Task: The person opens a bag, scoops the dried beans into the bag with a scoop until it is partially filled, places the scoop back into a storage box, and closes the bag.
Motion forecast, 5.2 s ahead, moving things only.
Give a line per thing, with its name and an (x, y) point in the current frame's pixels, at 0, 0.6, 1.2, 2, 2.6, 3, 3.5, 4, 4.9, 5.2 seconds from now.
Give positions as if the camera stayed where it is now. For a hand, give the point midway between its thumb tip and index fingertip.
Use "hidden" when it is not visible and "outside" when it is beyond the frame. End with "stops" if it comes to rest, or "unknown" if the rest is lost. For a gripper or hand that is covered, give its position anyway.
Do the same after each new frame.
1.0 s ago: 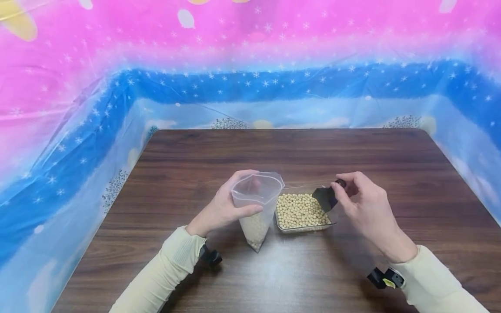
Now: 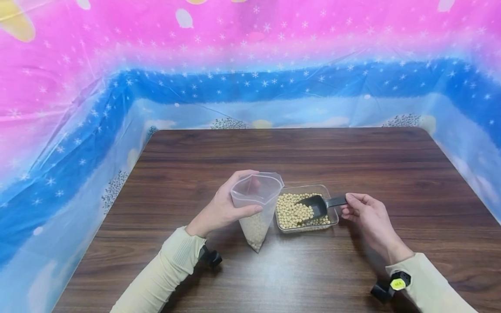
black plastic scoop: (320, 205) (330, 187) (311, 159) (299, 162) (327, 170) (329, 201) (321, 209) (319, 208) (337, 180) (324, 165)
right hand: (335, 194) (348, 183) (340, 158) (332, 151) (339, 159) (326, 179) (336, 194) (335, 199) (354, 177) (349, 164)

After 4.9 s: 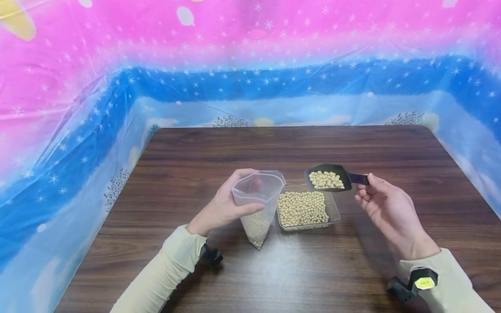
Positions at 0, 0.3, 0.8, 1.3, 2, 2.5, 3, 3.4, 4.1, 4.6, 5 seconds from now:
black plastic scoop: (339, 178) (327, 163) (304, 162) (298, 163) (328, 181) (322, 190) (313, 200) (319, 198) (332, 179) (319, 168) (306, 164)
right hand: (356, 176) (351, 162) (336, 155) (332, 154) (329, 166) (331, 170) (328, 186) (335, 187) (345, 175) (341, 164) (334, 159)

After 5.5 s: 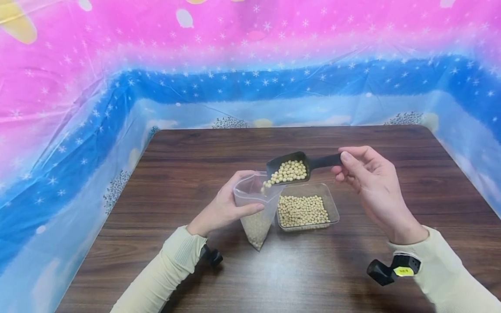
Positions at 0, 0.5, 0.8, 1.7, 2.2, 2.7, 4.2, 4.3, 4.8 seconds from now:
black plastic scoop: (301, 166) (304, 165) (301, 171) (328, 202) (317, 210) (318, 207) (301, 167) (296, 168) (294, 170)
right hand: (331, 154) (336, 153) (332, 157) (330, 181) (335, 198) (336, 199) (330, 161) stops

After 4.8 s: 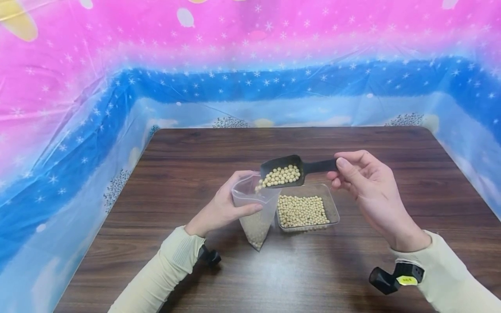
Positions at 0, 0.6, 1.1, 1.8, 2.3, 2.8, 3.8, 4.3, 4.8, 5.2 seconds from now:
black plastic scoop: (295, 170) (296, 173) (327, 184) (324, 206) (316, 211) (323, 203) (311, 167) (293, 170) (294, 174) (322, 197)
right hand: (328, 161) (325, 165) (335, 168) (337, 188) (334, 199) (340, 197) (338, 163) (325, 160) (331, 163) (323, 183)

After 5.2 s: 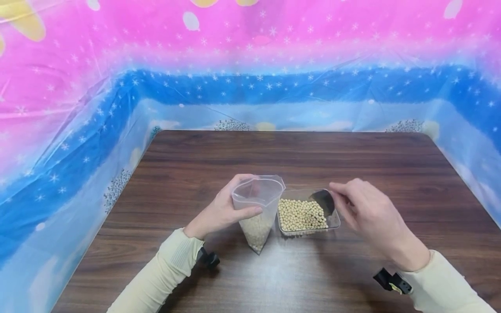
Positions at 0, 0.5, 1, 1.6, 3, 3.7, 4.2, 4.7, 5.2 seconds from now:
black plastic scoop: (324, 201) (327, 202) (313, 212) (317, 206) (301, 172) (297, 177) (331, 196) (331, 209) (316, 212)
right hand: (325, 187) (332, 184) (329, 198) (336, 198) (334, 167) (330, 167) (333, 178) (333, 188) (332, 196)

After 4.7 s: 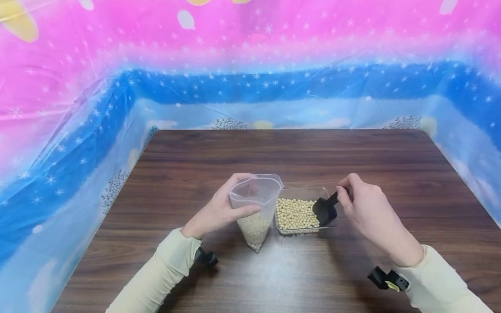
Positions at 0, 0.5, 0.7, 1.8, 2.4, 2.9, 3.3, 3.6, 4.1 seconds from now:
black plastic scoop: (328, 207) (313, 210) (307, 213) (314, 206) (321, 178) (303, 168) (297, 171) (296, 174) (325, 193)
right hand: (330, 186) (330, 194) (326, 201) (334, 200) (347, 180) (338, 164) (334, 163) (333, 166) (334, 181)

